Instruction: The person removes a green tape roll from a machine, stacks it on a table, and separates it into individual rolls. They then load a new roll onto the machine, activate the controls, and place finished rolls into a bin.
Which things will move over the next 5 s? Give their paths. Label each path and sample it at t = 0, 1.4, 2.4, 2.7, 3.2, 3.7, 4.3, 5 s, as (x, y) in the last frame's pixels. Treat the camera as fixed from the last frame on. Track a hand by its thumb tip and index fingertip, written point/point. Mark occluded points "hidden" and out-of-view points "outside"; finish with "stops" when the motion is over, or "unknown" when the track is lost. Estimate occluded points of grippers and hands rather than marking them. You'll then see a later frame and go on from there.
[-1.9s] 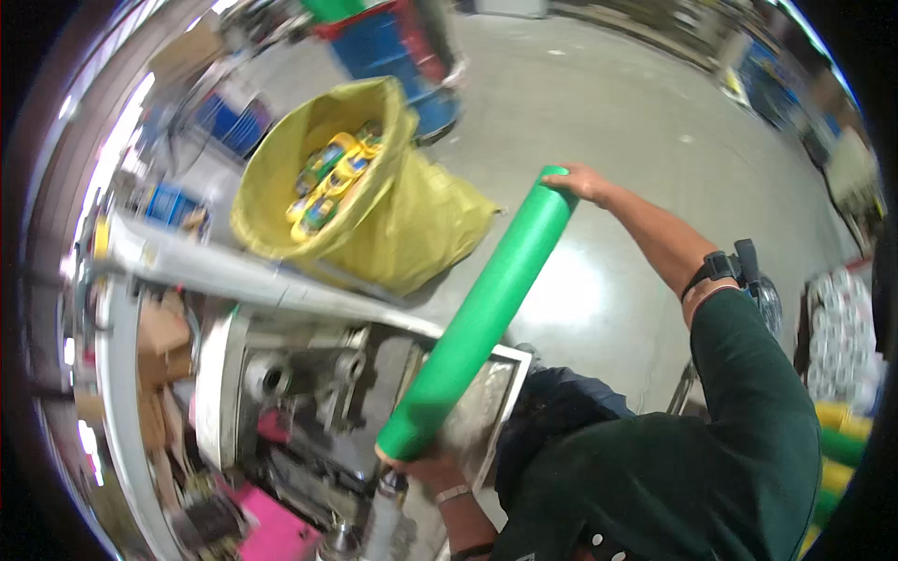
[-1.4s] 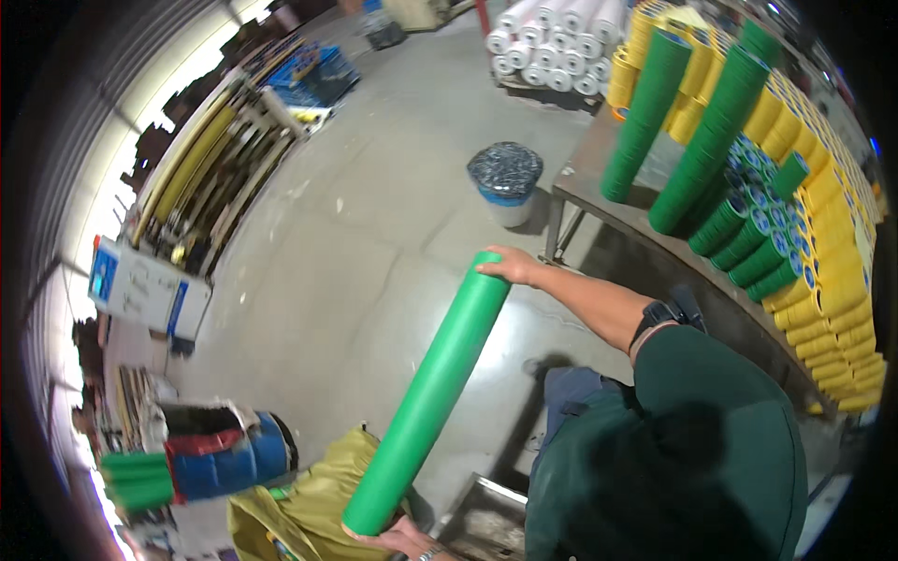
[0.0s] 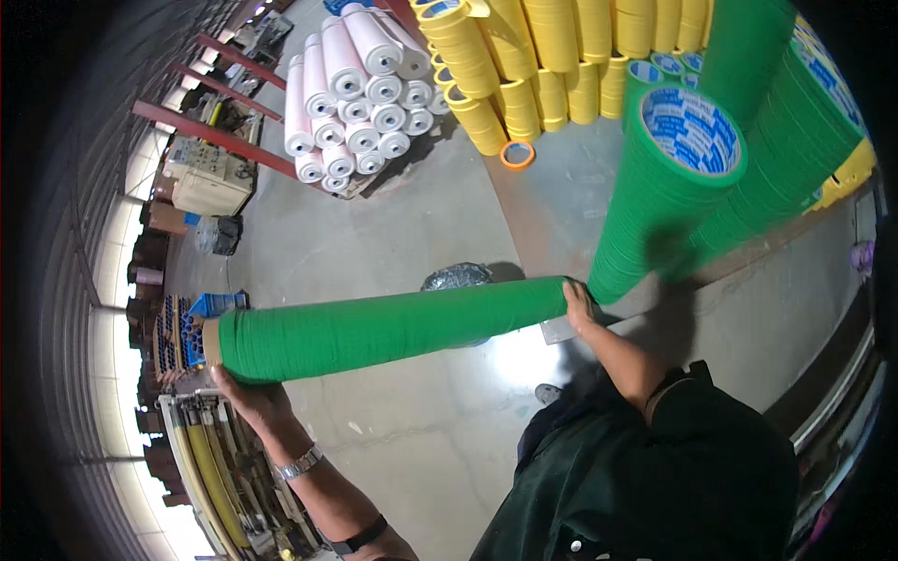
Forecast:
tall stack of green tape rolls: (414, 324) (562, 234) stops
green tape offcut with cardboard end: (224, 345) (325, 316) outside hidden hidden hidden hidden hidden
left hand: (211, 366)/(224, 333) (275, 406)/(287, 265) outside outside outside outside outside outside
right hand: (563, 283)/(569, 281) (636, 343)/(636, 349) (475, 480)/(480, 475) (447, 499)/(449, 497) outside outside outside outside

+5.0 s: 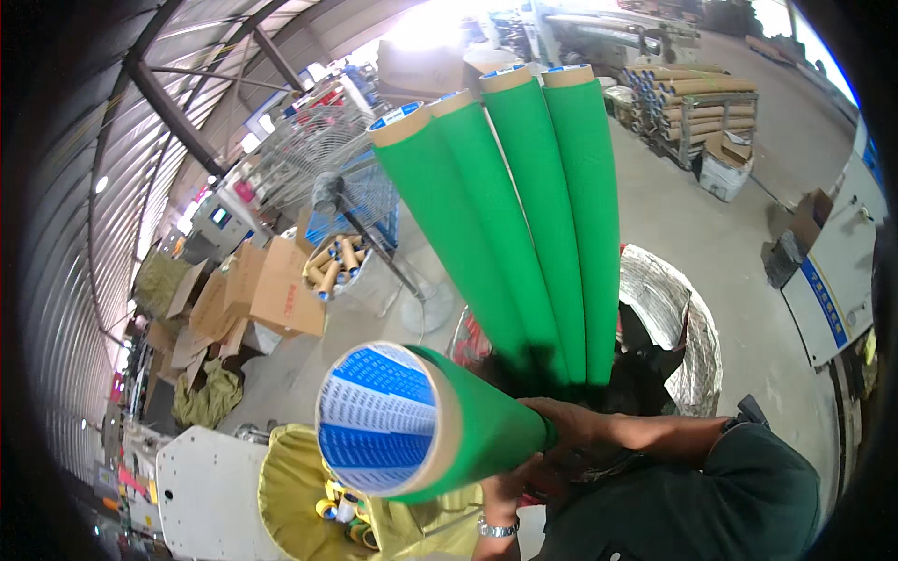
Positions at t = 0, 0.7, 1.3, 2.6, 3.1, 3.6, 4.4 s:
long green tape roll: (470, 425) outside outside outside outside (184, 558) (178, 551)
left hand: (545, 454)/(513, 428) (592, 529)/(541, 525) outside outside outside outside/(219, 557) (198, 551)/(206, 552)
right hand: (544, 466)/(514, 407) outside (540, 554)/(555, 554) outside outside outside outside

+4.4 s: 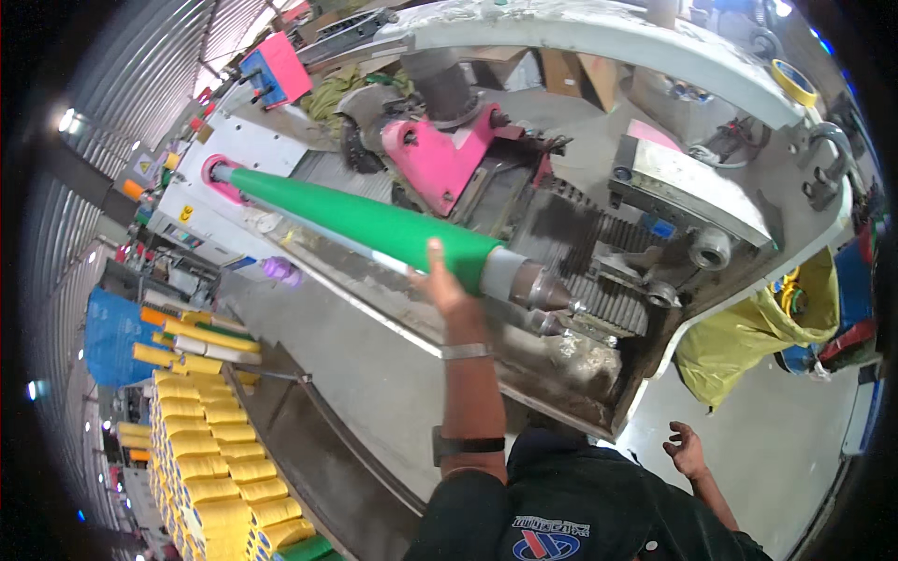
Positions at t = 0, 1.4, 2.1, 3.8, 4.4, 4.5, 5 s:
long green tape roll: (365, 222) (292, 186) stops
left hand: (428, 242)/(418, 255) (484, 359)/(479, 359) (708, 431)/(712, 424) unknown
right hand: (665, 448)/(674, 425) (610, 509)/(620, 505) (677, 552)/(679, 550) unknown

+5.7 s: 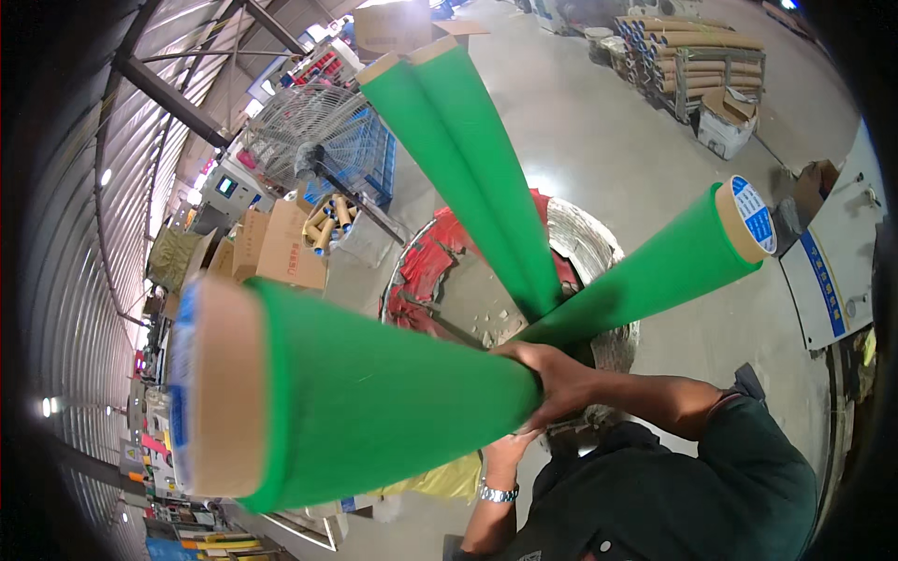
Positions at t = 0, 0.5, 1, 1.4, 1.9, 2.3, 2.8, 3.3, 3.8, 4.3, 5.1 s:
long green tape roll: (414, 400) (276, 551) outside outside (298, 552) (296, 541) (278, 535) (231, 519) (210, 505) (200, 494) (197, 492)
left hand: (538, 422)/(515, 400) (470, 517)/(431, 495) outside outside/(295, 560) (305, 558)/(312, 546) (310, 537)/(321, 528) (299, 527)/(304, 525) outside/(298, 560) outside outside (168, 481)/(161, 476)
right hand: (516, 433)/(483, 363) (375, 547)/(324, 493) (507, 459)/(517, 462) (511, 442)/(524, 445) (531, 491)/(547, 492) (493, 523)/(511, 523) (449, 548)/(460, 547) (295, 526)/(292, 508) (258, 513)/(253, 498) (237, 498)/(231, 487) (232, 499)/(228, 488)

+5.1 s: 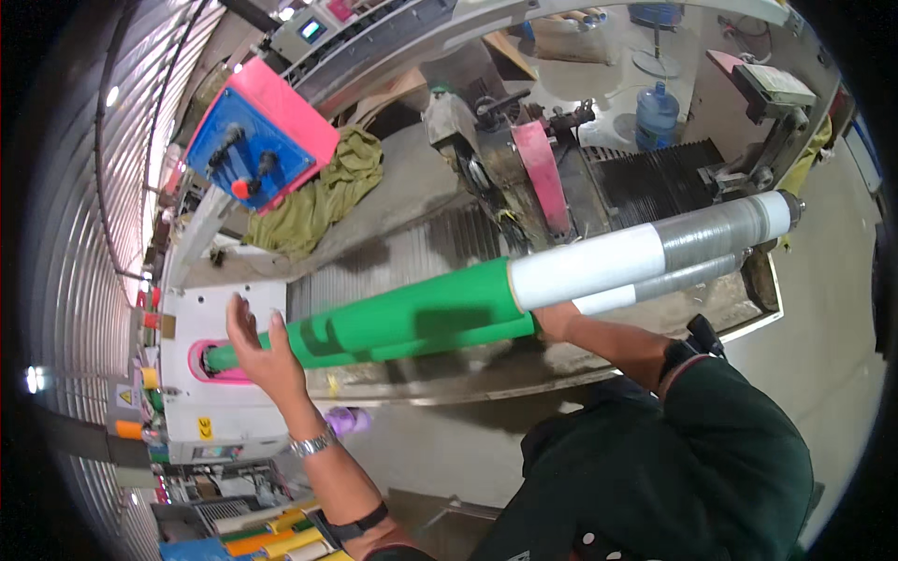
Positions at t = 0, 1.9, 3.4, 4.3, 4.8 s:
left hand: (272, 317)/(236, 300) (298, 165)/(283, 150) (280, 147)/(270, 141) (229, 196)/(196, 187) (585, 390)/(598, 376)
right hand: (537, 328)/(525, 296) (630, 445)/(629, 439) (627, 446)/(628, 440) (629, 446)/(632, 440) (619, 457)/(625, 454)

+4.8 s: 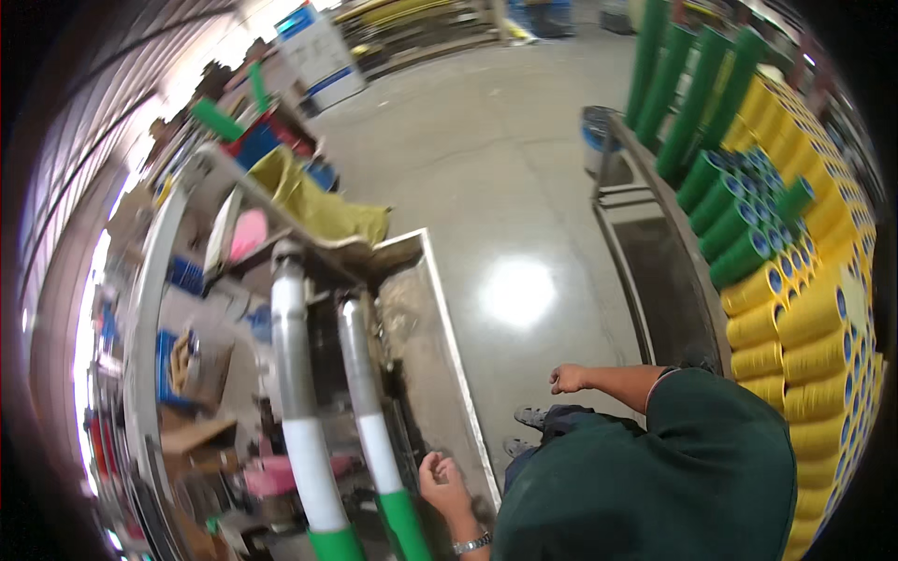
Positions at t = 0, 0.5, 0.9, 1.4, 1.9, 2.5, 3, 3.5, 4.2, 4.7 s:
tall stack of green tape rolls: (693, 105) (693, 105) (693, 105) (693, 105) (693, 105) (693, 105) (707, 95) (704, 73) (690, 40) (714, 13)
left hand: (449, 466)/(436, 455) (492, 384)/(485, 373) (494, 368)/(490, 363) (496, 289)/(493, 286) (557, 230)/(551, 225) (637, 188)/(629, 170) (657, 186)/(659, 165) (653, 183)/(655, 164) (639, 178)/(634, 156) (659, 184)/(660, 177)
right hand: (552, 395)/(553, 385) (594, 401)/(597, 392) (609, 348)/(611, 335) (629, 239)/(632, 228) (725, 127)/(729, 110) (724, 49)/(724, 30) (707, 49)/(707, 33) (704, 41)/(700, 24) (689, 35)/(687, 28) (728, 19)/(733, 3)

